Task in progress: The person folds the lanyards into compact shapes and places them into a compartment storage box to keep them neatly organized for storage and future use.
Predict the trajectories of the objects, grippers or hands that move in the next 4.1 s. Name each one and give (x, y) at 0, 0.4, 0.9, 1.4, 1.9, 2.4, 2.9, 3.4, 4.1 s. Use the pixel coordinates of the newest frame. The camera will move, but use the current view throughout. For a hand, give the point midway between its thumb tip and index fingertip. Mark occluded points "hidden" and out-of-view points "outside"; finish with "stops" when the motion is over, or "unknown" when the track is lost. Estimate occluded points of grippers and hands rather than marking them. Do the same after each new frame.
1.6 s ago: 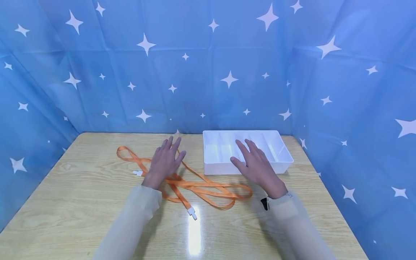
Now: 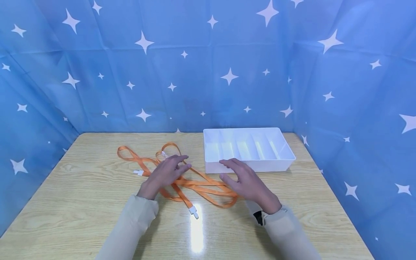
orange lanyard with white clip: (200, 184) (200, 184) (200, 184) (200, 184) (200, 185) (200, 185) (200, 184) (204, 181) (209, 175)
left hand: (195, 161) (196, 168) (197, 172) (199, 181) (196, 183) (195, 184) (197, 186) (204, 186) (212, 179)
right hand: (224, 170) (221, 176) (219, 181) (221, 186) (224, 190) (227, 191) (225, 184) (224, 178) (221, 170)

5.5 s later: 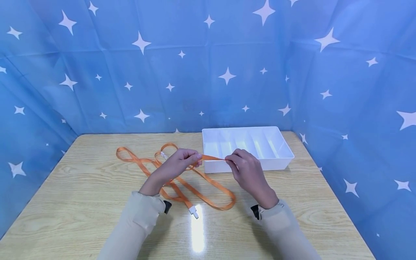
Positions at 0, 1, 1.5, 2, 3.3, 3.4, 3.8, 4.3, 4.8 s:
orange lanyard with white clip: (207, 157) (207, 148) (208, 148) (210, 150) (216, 150) (216, 150) (218, 152) (220, 154) (219, 156)
left hand: (203, 162) (213, 155) (213, 155) (210, 153) (221, 149) (221, 149) (223, 146) (225, 145) (227, 145)
right hand: (231, 162) (230, 166) (232, 162) (235, 159) (230, 162) (229, 162) (226, 165) (225, 166) (221, 166)

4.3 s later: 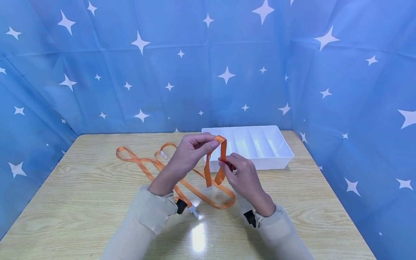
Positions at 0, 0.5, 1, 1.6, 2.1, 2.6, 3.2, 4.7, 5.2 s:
orange lanyard with white clip: (219, 153) (218, 156) (217, 158) (217, 157) (215, 157) (214, 158) (214, 159) (213, 163) (218, 163)
left hand: (224, 144) (226, 144) (227, 143) (226, 140) (226, 142) (226, 142) (222, 139) (211, 137) (214, 143)
right hand: (224, 165) (220, 166) (219, 166) (217, 168) (213, 167) (211, 167) (211, 171) (217, 177) (222, 172)

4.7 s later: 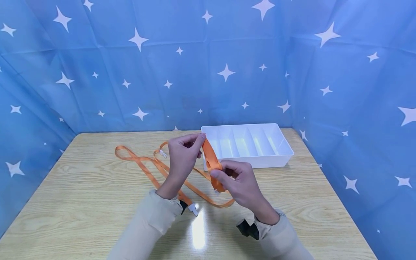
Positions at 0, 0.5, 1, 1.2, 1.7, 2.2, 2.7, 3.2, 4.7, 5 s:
orange lanyard with white clip: (213, 162) (218, 162) (222, 160) (223, 158) (226, 156) (228, 157) (228, 156) (228, 154) (226, 151) (224, 150)
left hand: (211, 135) (214, 142) (215, 151) (216, 152) (220, 159) (234, 174) (237, 173) (236, 169) (230, 164) (228, 163)
right hand: (216, 176) (222, 171) (226, 164) (228, 160) (232, 152) (234, 151) (234, 150) (235, 149) (236, 148) (232, 150)

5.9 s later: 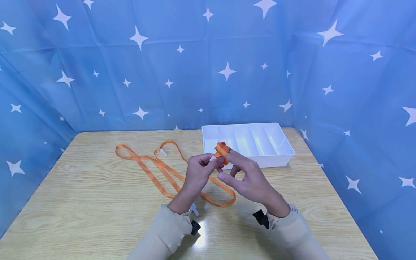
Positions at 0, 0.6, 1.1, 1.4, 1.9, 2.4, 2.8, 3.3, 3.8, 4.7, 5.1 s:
right hand: (223, 165) (223, 168) (224, 167) (225, 167) (226, 171) (227, 166) (231, 165) (234, 161) (235, 157) stops

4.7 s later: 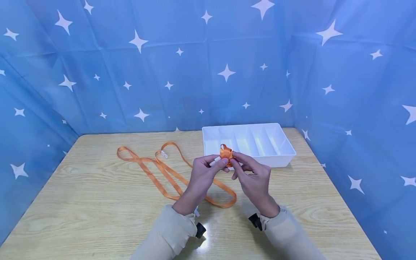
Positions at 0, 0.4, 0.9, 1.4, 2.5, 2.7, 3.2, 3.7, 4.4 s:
orange lanyard with white clip: (226, 154) (226, 155) (225, 154) (222, 150) (212, 142) stops
left hand: (233, 158) (233, 159) (233, 159) (227, 153) (218, 143) (218, 144) (219, 147) (220, 149) (222, 146)
right hand: (235, 159) (236, 158) (237, 158) (236, 155) (244, 145) stops

